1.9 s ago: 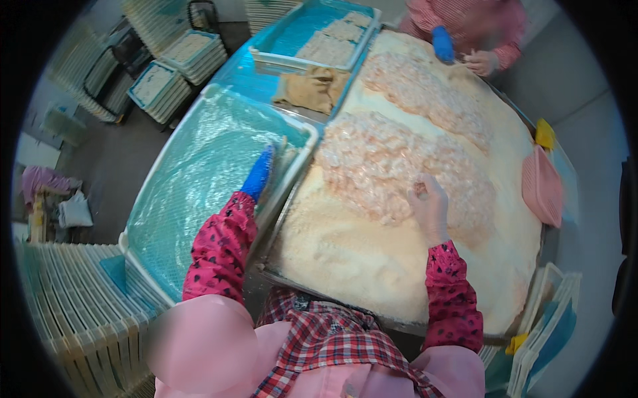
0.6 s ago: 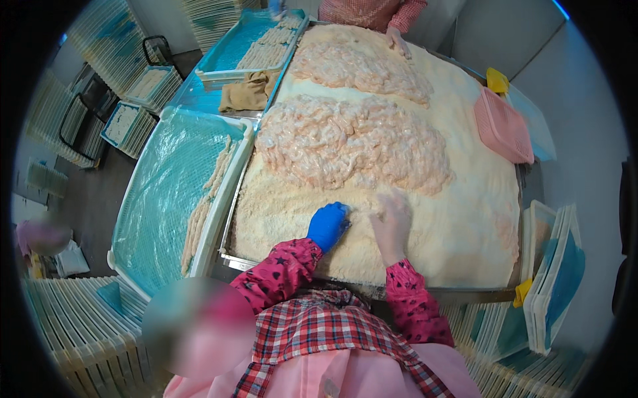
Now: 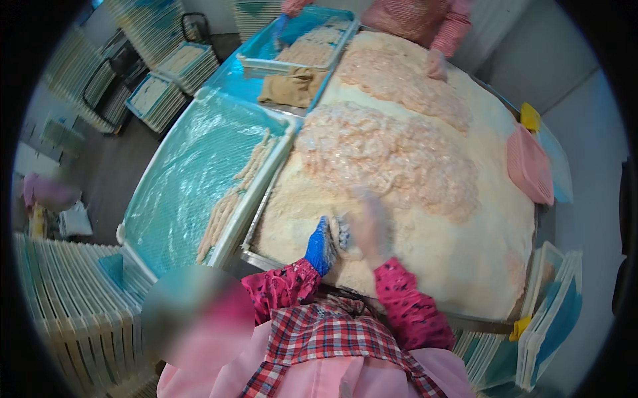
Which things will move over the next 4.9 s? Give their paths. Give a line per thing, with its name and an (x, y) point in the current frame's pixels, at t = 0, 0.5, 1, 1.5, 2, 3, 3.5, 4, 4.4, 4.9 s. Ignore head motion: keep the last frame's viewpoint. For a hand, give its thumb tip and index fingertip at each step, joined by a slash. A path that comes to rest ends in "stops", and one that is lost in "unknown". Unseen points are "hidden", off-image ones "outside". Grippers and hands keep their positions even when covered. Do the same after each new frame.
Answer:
breaded chicken strip: (335, 233) (207, 195) (214, 210) (214, 210) (214, 210) (214, 210) hidden hidden hidden hidden
breaded chicken strip: hidden (365, 189) (369, 226) (360, 233) (368, 227) (199, 182) (211, 203) stops
breaded chicken strip: hidden hidden hidden hidden hidden (390, 155) (369, 223) hidden hidden hidden
left hand: (322, 224)/(340, 218) (196, 190)/(205, 182) (320, 224)/(316, 209) (349, 244)/(360, 229) (363, 234)/(364, 222) (195, 187)/(198, 182) (197, 209)/(196, 196) (357, 266)/(369, 250) (314, 216)/(319, 204) (354, 244)/(362, 231)
right hand: (348, 214)/(356, 191) (365, 193)/(366, 185) (406, 234)/(416, 220) (363, 257)/(372, 238) (389, 235)/(395, 216) (390, 157)/(393, 153) (379, 233)/(374, 225) (441, 250)/(446, 239) (400, 242)/(396, 229) (400, 246)/(399, 231)

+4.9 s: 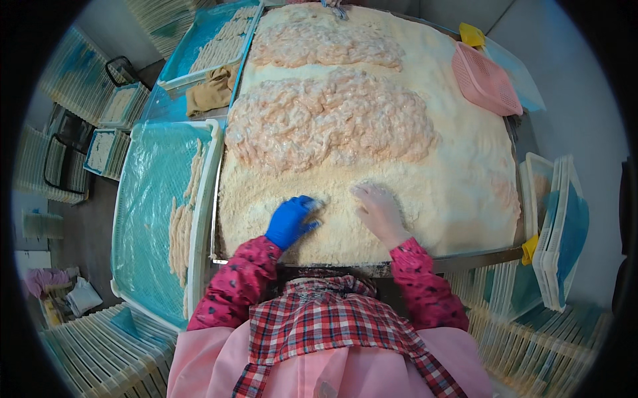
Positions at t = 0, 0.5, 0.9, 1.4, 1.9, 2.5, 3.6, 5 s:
breaded chicken strip: hidden (295, 204) (300, 201) (316, 213) (273, 208) (228, 203) (289, 215) (308, 197)
left hand: (315, 218)/(319, 203) (302, 208)/(301, 195) (297, 196)/(305, 189) (298, 193)/(323, 179) (315, 213)/(315, 184) (213, 194)/(217, 180) (273, 192)/(293, 180) (311, 214)/(324, 183)
right hand: (363, 204)/(356, 189) (375, 191)/(372, 183) (365, 210)/(365, 199) (342, 227)/(340, 206) (307, 235)/(292, 205) (329, 190)/(326, 186) (347, 210)/(338, 203) (314, 273)/(316, 203)

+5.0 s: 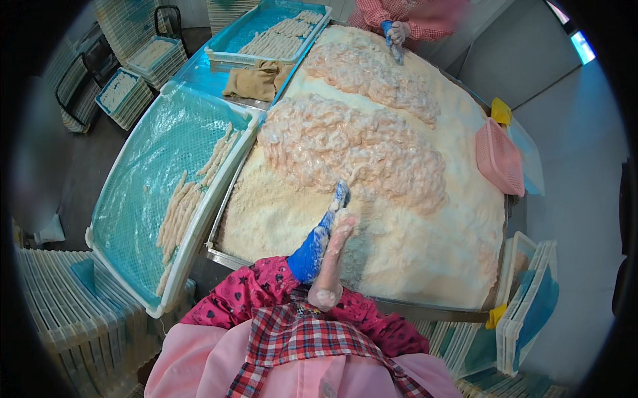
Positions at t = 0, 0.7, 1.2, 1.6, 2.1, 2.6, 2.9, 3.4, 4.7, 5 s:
breaded chicken strip: (336, 221) (339, 218) (329, 214) (229, 242) (165, 274) (162, 275) stops
breaded chicken strip: hidden hidden hidden hidden (343, 147) (313, 221) hidden hidden (324, 236) (321, 236)
left hand: (329, 236)/(345, 210) (328, 272)/(344, 222) (332, 283)/(335, 221) (214, 226)/(217, 204) (153, 259)/(169, 255) (178, 242)/(180, 222) (334, 239)/(335, 217) (324, 224)/(324, 207) (317, 224)/(328, 199) (315, 224)/(323, 214)

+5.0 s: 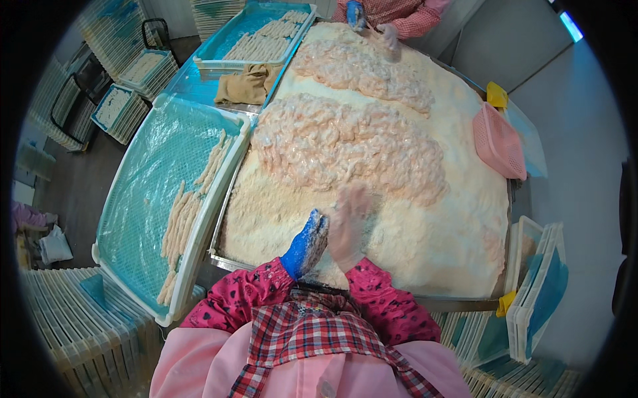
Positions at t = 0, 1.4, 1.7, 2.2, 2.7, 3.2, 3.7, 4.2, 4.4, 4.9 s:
breaded chicken strip: (321, 235) (166, 277) hidden hidden hidden (161, 282) stops
breaded chicken strip: hidden (353, 130) (337, 169) (331, 189) (326, 207) (322, 223) (314, 229) (319, 230) (325, 229) (313, 210)
left hand: (315, 223)/(323, 212) (152, 273)/(166, 270) (158, 256)/(163, 242) (306, 237)/(326, 220) (283, 224)/(290, 214) (289, 238)/(290, 222) (307, 209)/(318, 212) (306, 211)/(327, 211) (309, 214)/(330, 214) (306, 214)/(318, 208)
right hand: (330, 213)/(339, 185) (347, 134)/(352, 130) (339, 174)/(338, 170) (354, 240)/(356, 229) (385, 234)/(388, 228) (388, 225)/(391, 213) (372, 221)/(368, 208) (368, 224)/(367, 215) (359, 223)/(358, 215) (317, 245)/(318, 222)

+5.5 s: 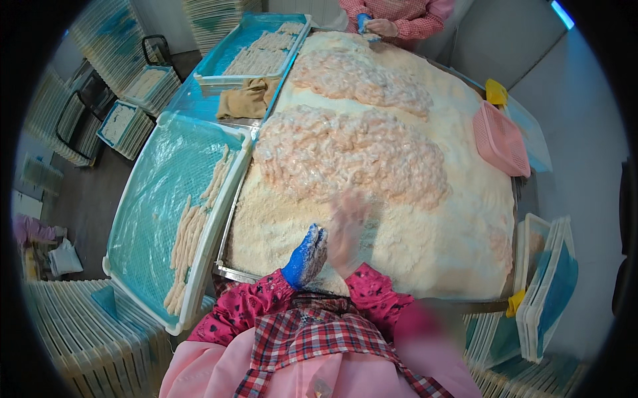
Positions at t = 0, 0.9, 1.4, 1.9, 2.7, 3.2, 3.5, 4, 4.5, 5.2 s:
breaded chicken strip: (322, 247) (299, 231) (212, 179) (209, 171) stops
breaded chicken strip: hidden hidden (374, 125) (345, 220) (353, 229) (358, 235) (270, 164) (308, 223) (304, 216) (322, 235)
left hand: (308, 223)/(318, 209) (281, 211)/(301, 205) (202, 170)/(206, 168) (310, 250)/(307, 211) (315, 233)/(320, 211) (358, 241)/(358, 226) (275, 169)/(268, 153) (300, 242)/(307, 217) (304, 213)/(308, 208) (307, 218)/(327, 212)
right hand: (316, 236)/(309, 207) (367, 137)/(372, 127) (364, 128)/(368, 122) (369, 234)/(374, 222) (385, 213)/(386, 202) (407, 235)/(411, 227) (315, 226)/(315, 218) (383, 225)/(383, 206) (362, 234)/(362, 221) (354, 244)/(356, 227)

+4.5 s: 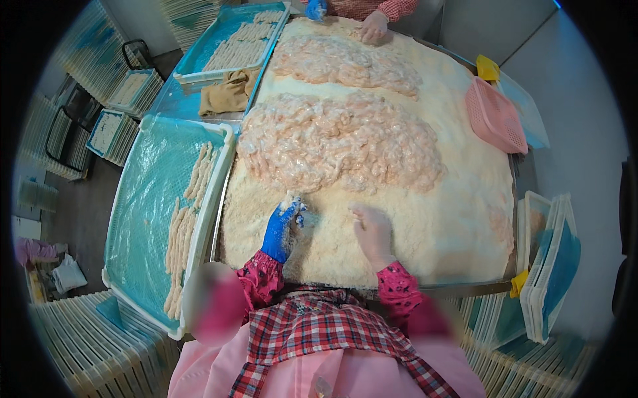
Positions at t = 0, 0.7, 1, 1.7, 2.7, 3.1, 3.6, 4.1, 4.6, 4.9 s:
breaded chicken strip: (295, 207) (315, 225) (325, 229) (317, 224) hidden hidden hidden hidden hidden hidden
breaded chicken strip: hidden hidden hidden hidden (349, 214) (361, 230) (341, 220) (319, 210) (335, 215) hidden
left hand: (295, 204)/(299, 199) (299, 210)/(319, 201) (315, 221)/(321, 196) (300, 210)/(314, 200) (171, 248)/(169, 234) (354, 243)/(361, 226) (307, 222)/(309, 200) (322, 216)/(323, 203) (325, 223)/(333, 198) (314, 215)/(318, 188)
right hand: (357, 222)/(355, 208) (349, 233)/(350, 215) (336, 231)/(339, 199) (317, 215)/(327, 181) (368, 214)/(363, 200) (393, 224)/(395, 215) (377, 208)/(374, 201) (356, 222)/(358, 212) (340, 219)/(338, 187) (313, 234)/(301, 206)

